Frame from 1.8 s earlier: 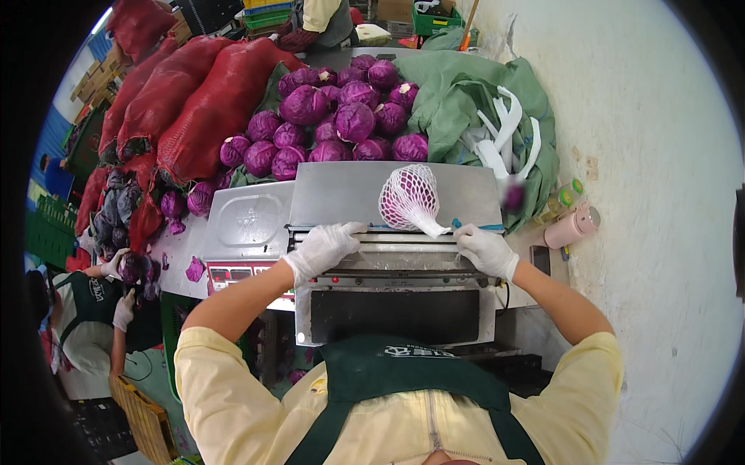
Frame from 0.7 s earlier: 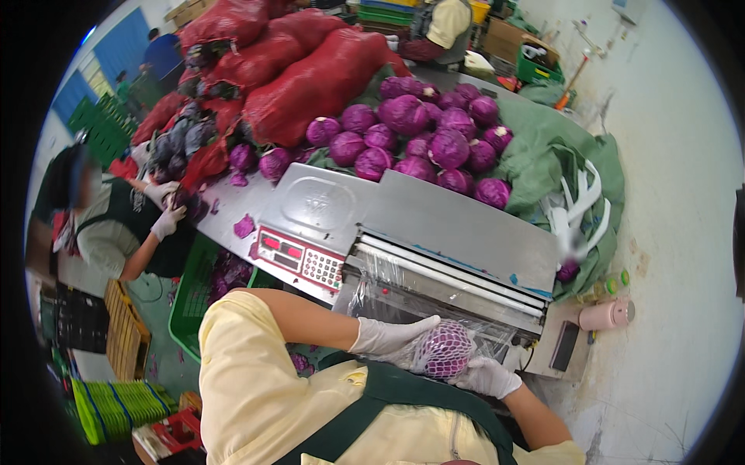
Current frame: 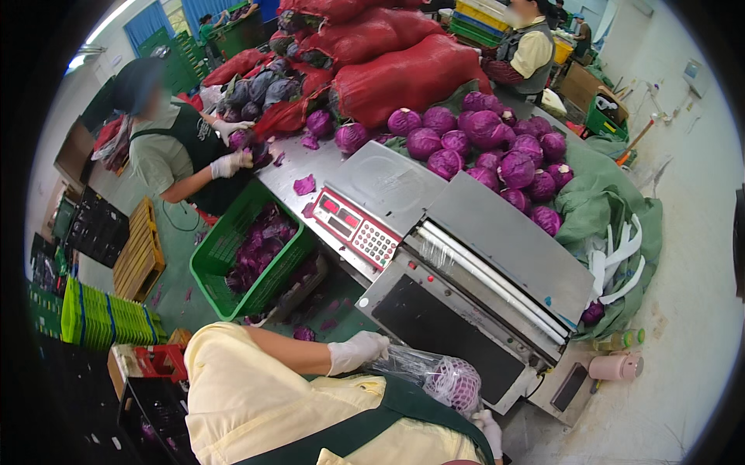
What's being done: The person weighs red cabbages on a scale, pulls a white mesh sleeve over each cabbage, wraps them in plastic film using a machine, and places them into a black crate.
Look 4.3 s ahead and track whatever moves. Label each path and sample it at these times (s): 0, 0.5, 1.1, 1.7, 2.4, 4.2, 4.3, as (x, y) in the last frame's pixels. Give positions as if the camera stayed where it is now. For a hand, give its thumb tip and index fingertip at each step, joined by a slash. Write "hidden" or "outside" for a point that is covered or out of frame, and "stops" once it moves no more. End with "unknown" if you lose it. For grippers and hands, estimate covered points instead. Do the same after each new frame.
red cabbage in white mesh sleeve and plastic film: (452, 386) (460, 395) (394, 376) outside outside (90, 333) (90, 332)
black plastic crate: hidden hidden outside outside outside (108, 296) (107, 296)
left hand: (391, 344)/(389, 357) (453, 385)/(458, 390) (422, 331)/(427, 370) outside outside (59, 233)/(75, 232) (57, 235)/(73, 233)
right hand: (483, 408)/(476, 411) (464, 367)/(465, 355) (399, 392)/(442, 383) outside outside (73, 352)/(94, 343) (73, 351)/(94, 342)

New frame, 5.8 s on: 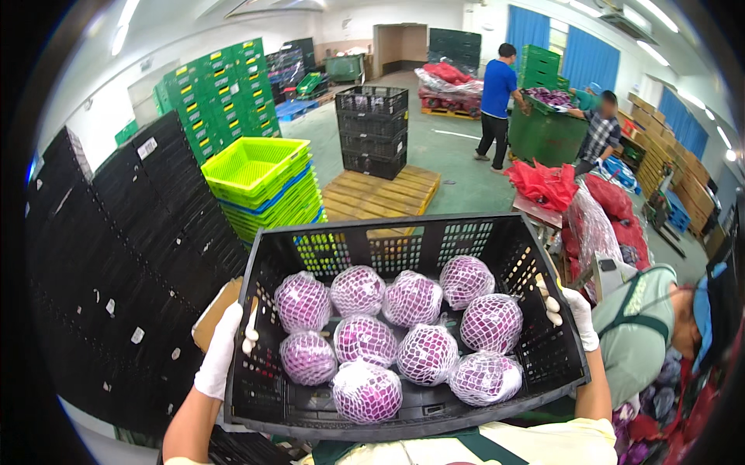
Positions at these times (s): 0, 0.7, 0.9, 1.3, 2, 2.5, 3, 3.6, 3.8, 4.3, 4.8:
red cabbage in white mesh sleeve and plastic film: (367, 392) (314, 349) (324, 342) (327, 357) (347, 368) (361, 367) (347, 363) (327, 321) (324, 322) (325, 324) (318, 331)
black plastic crate: (402, 328) (402, 315) (410, 312) (404, 314) (399, 306) (393, 302) (387, 305) (408, 295) (405, 296) (401, 299) (416, 301)
left hand: (238, 303)/(255, 296) (290, 214)/(308, 225) (307, 209)/(322, 218) (276, 228)/(291, 233) (257, 243)/(269, 242) (248, 253)/(259, 241) (251, 240)/(265, 232) (299, 184)/(306, 183) (296, 185)/(305, 185) (298, 188)/(302, 183) (217, 189)/(229, 167)
right hand: (563, 288)/(543, 285) (607, 372)/(578, 360) (612, 368)/(586, 355) (610, 338)/(587, 326) (606, 322)/(585, 310) unknown

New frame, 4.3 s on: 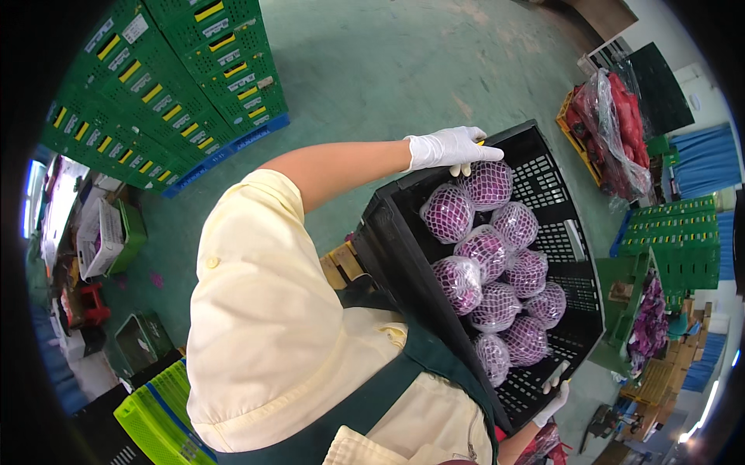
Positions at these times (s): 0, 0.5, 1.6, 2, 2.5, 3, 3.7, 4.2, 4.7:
red cabbage in white mesh sleeve and plastic film: (456, 285) (486, 306) hidden hidden hidden hidden hidden hidden hidden
left hand: (500, 156)/(479, 138) (513, 153)/(517, 128) outside outside outside outside outside outside outside
right hand: (565, 380)/(565, 363) (547, 434)/(549, 424) outside outside outside outside outside outside outside

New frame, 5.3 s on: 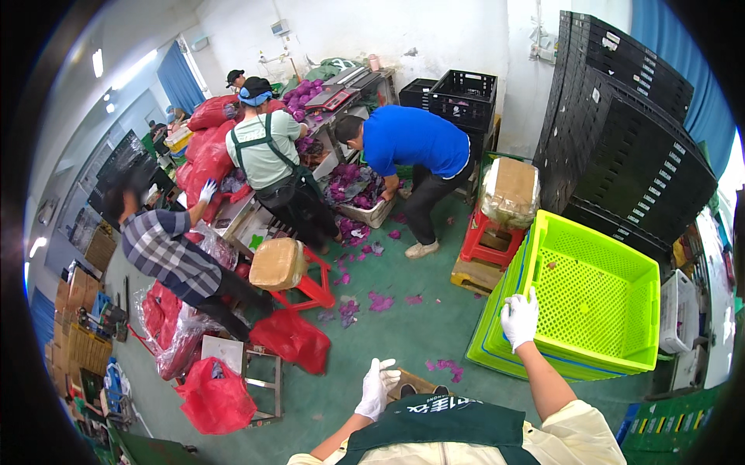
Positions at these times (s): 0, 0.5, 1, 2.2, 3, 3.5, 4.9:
left hand: (374, 360)/(392, 363) (392, 351)/(409, 357) (405, 350)/(421, 357) (418, 365)/(433, 366) (430, 386)/(447, 385) (386, 405)/(408, 401) (293, 341)/(307, 335)
right hand: (506, 306)/(509, 302) (509, 307)/(511, 306) (503, 307)/(506, 306) (486, 306)/(489, 303) (492, 309)/(495, 305) (496, 308)/(496, 304) (531, 262)/(532, 241)

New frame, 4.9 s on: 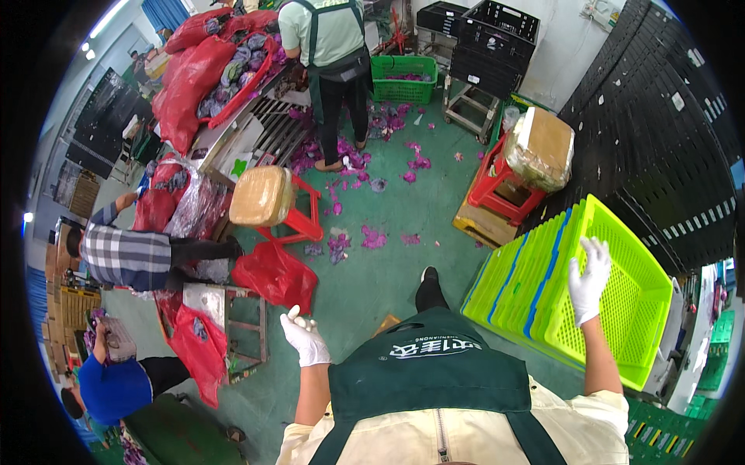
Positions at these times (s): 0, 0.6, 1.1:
left hand: (279, 315)/(295, 308) (315, 178)/(326, 173) (386, 57)/(398, 60)
right hand: (576, 261)/(585, 240) (504, 67)/(493, 50) (526, 53)/(526, 45)

